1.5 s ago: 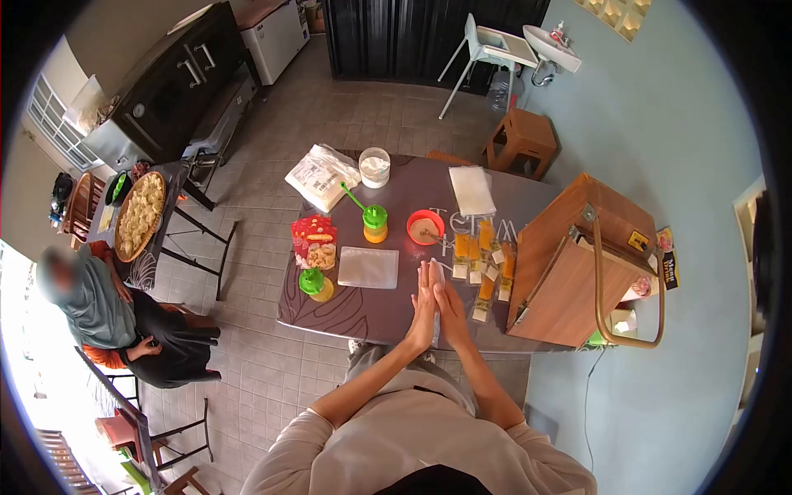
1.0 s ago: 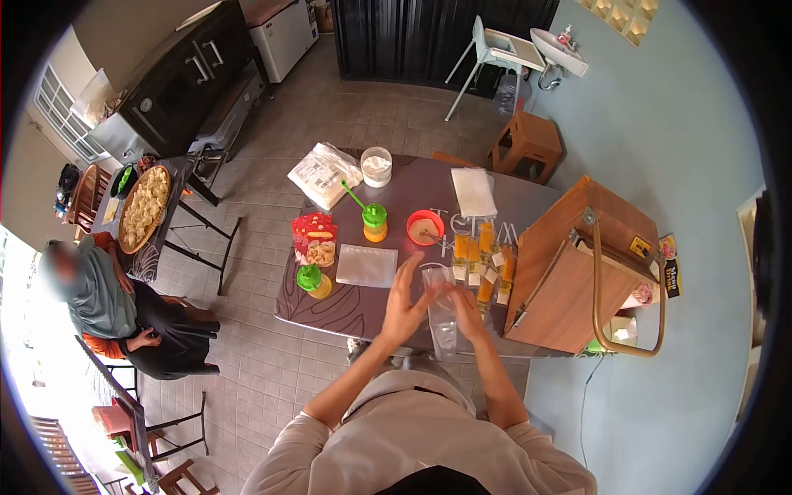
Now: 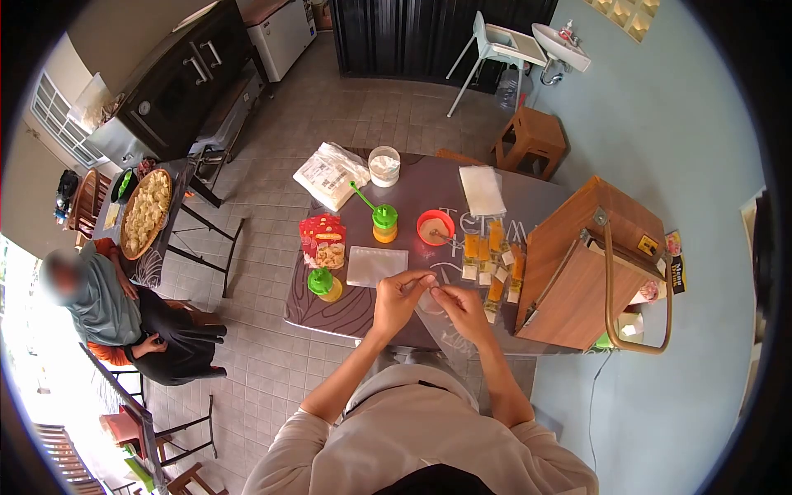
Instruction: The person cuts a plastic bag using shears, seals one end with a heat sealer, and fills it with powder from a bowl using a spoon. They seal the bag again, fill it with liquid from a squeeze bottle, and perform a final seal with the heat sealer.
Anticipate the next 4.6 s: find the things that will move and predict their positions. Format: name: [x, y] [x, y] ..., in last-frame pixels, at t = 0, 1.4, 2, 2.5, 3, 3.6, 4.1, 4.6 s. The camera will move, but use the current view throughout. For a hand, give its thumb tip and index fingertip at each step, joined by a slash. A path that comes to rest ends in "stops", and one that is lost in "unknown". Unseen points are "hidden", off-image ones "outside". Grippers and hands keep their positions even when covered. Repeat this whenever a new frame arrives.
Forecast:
clear plastic bag: [442, 324] [422, 278] [432, 293] [427, 295] [424, 298] [422, 299] [424, 283] [433, 292]
left hand: [430, 279]/[429, 273] [372, 259]/[368, 249] [418, 290]/[417, 288] [414, 295]/[413, 293] [412, 298]/[412, 298] [412, 300]/[412, 300] [411, 287]/[412, 284] [420, 292]/[424, 292]
right hand: [436, 293]/[434, 296] [470, 265]/[466, 263] [452, 263]/[452, 266] [442, 260]/[443, 257] [442, 257]/[443, 253] [436, 257]/[438, 253] [435, 263]/[434, 273] [454, 252]/[448, 258]

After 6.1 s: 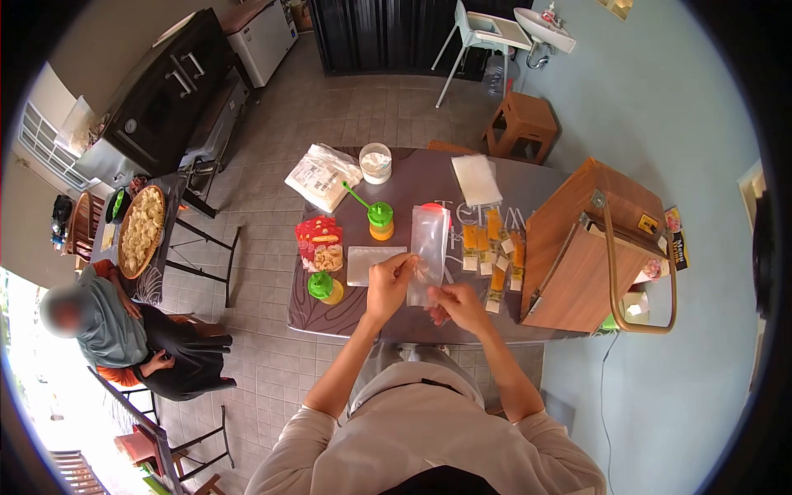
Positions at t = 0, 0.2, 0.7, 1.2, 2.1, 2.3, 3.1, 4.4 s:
clear plastic bag: [428, 254] [420, 253] [398, 272] [392, 282] [372, 253] [368, 247] [380, 246] [397, 233]
black-handled shears: [456, 295] [456, 295] [456, 295] [456, 295] [436, 330] [430, 335] [427, 321] [434, 302]
left hand: [415, 260]/[416, 259] [409, 256]/[409, 256] [395, 279]/[401, 281] [385, 292]/[390, 297] [366, 259]/[372, 266] [366, 254]/[370, 258] [373, 250]/[378, 256] [387, 238]/[395, 250]
right hand: [432, 289]/[435, 306] [429, 285]/[430, 304] [417, 304]/[429, 310] [417, 319]/[425, 331] [452, 338]/[450, 341] [446, 358]/[437, 354] [437, 346]/[433, 334] [468, 333]/[440, 338]

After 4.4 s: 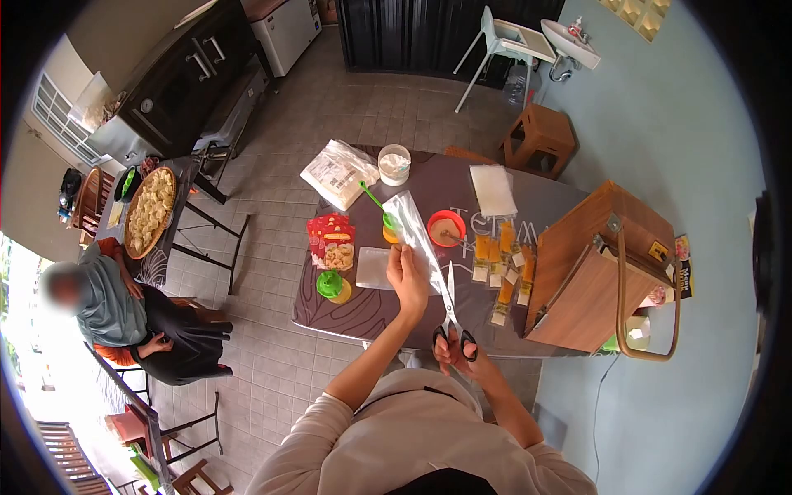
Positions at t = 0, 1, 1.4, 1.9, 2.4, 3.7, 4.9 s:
clear plastic bag: [415, 240] [425, 243] [430, 246] [438, 256] [440, 263] [449, 278] [453, 291]
black-handled shears: [450, 317] [455, 314] [458, 314] [462, 311] [462, 313] [470, 314] [476, 301]
left hand: [404, 245]/[411, 257] [415, 253]/[423, 267] [421, 255]/[427, 271] [424, 261]/[431, 276] [427, 268]/[433, 282] [434, 284]/[437, 297] [442, 301]/[444, 311]
right hand: [477, 347]/[448, 349] [481, 344]/[452, 349] [483, 341]/[452, 347] [490, 340]/[458, 345] [486, 341]/[455, 342] [495, 341]/[457, 336] [504, 335]/[466, 336]

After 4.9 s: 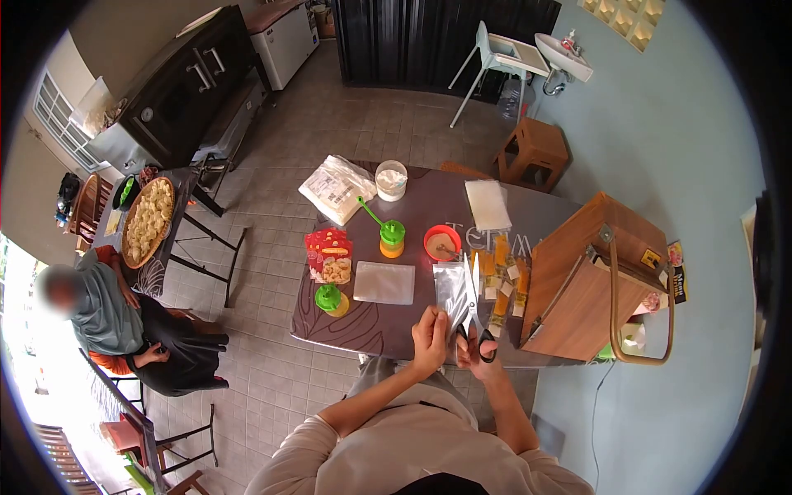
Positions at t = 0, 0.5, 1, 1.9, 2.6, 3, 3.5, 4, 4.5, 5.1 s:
clear plastic bag: [450, 303] [450, 310] [449, 328] [432, 320] [419, 313] [435, 314] [434, 302] [423, 287] [432, 299] [498, 329]
black-handled shears: [473, 312] [474, 309] [492, 300] [464, 334] stops
left hand: [439, 312]/[442, 322] [438, 319]/[440, 327] [434, 332]/[436, 338] [421, 323]/[422, 326] [409, 310]/[410, 311] [431, 316]/[431, 306] [415, 306]/[416, 308] [393, 303]/[402, 308] [387, 308]/[388, 313] [491, 330]/[493, 330]
right hand: [500, 344]/[463, 347] [500, 342]/[462, 346] [510, 327]/[478, 335] [445, 320]/[439, 319] [457, 311]/[462, 307] [455, 299]/[452, 298] [456, 295]/[457, 290] [419, 298]/[439, 275] [435, 292]/[432, 289] [512, 331]/[510, 334]

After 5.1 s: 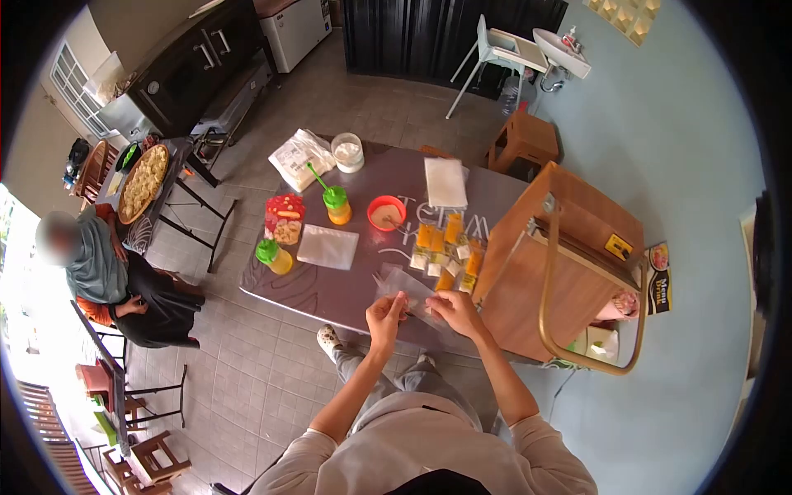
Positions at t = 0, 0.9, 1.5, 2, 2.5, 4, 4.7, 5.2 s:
clear plastic bag: [412, 296] [466, 328] [526, 295] [566, 266] [564, 262] [561, 267] [563, 261] [565, 262]
gold handle of the wooden heat sealer: [567, 355] [567, 355] [637, 260] [659, 201] [654, 215] [607, 332] [645, 232] [641, 252]
left hand: [402, 294]/[407, 296] [465, 340]/[468, 339] [525, 310]/[525, 311] [566, 278]/[566, 282] [565, 273]/[565, 275] stops
right hand: [428, 301]/[429, 306] [542, 357]/[550, 353] [678, 269]/[685, 278] [686, 215]/[694, 233] [684, 226]/[692, 247] [640, 332]/[645, 334] [682, 250]/[687, 254] [674, 262]/[680, 270]

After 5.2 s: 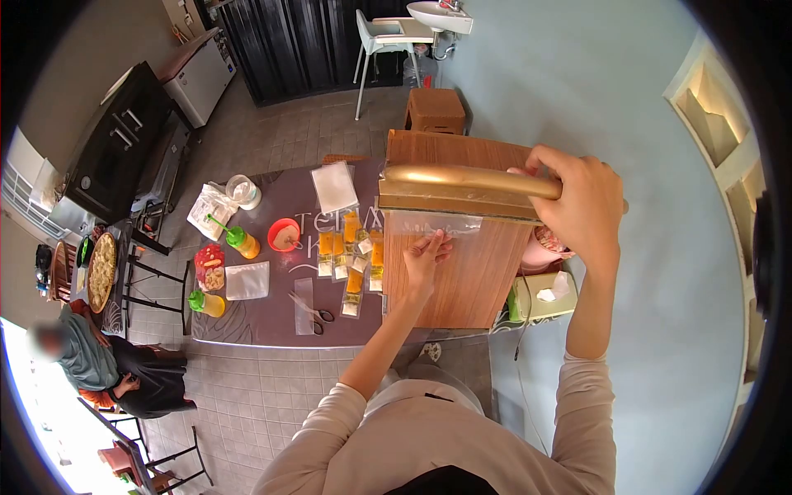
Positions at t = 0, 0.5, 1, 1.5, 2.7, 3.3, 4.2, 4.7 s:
gold handle of the wooden heat sealer: [495, 181] [488, 259] [482, 299] [475, 321] stops
right hand: [525, 173]/[542, 180] [525, 253]/[530, 248] [507, 299]/[506, 292] [486, 321]/[491, 313] [483, 325]/[486, 319] [481, 326]/[484, 321] [484, 322]/[491, 314] [476, 325]/[486, 319]

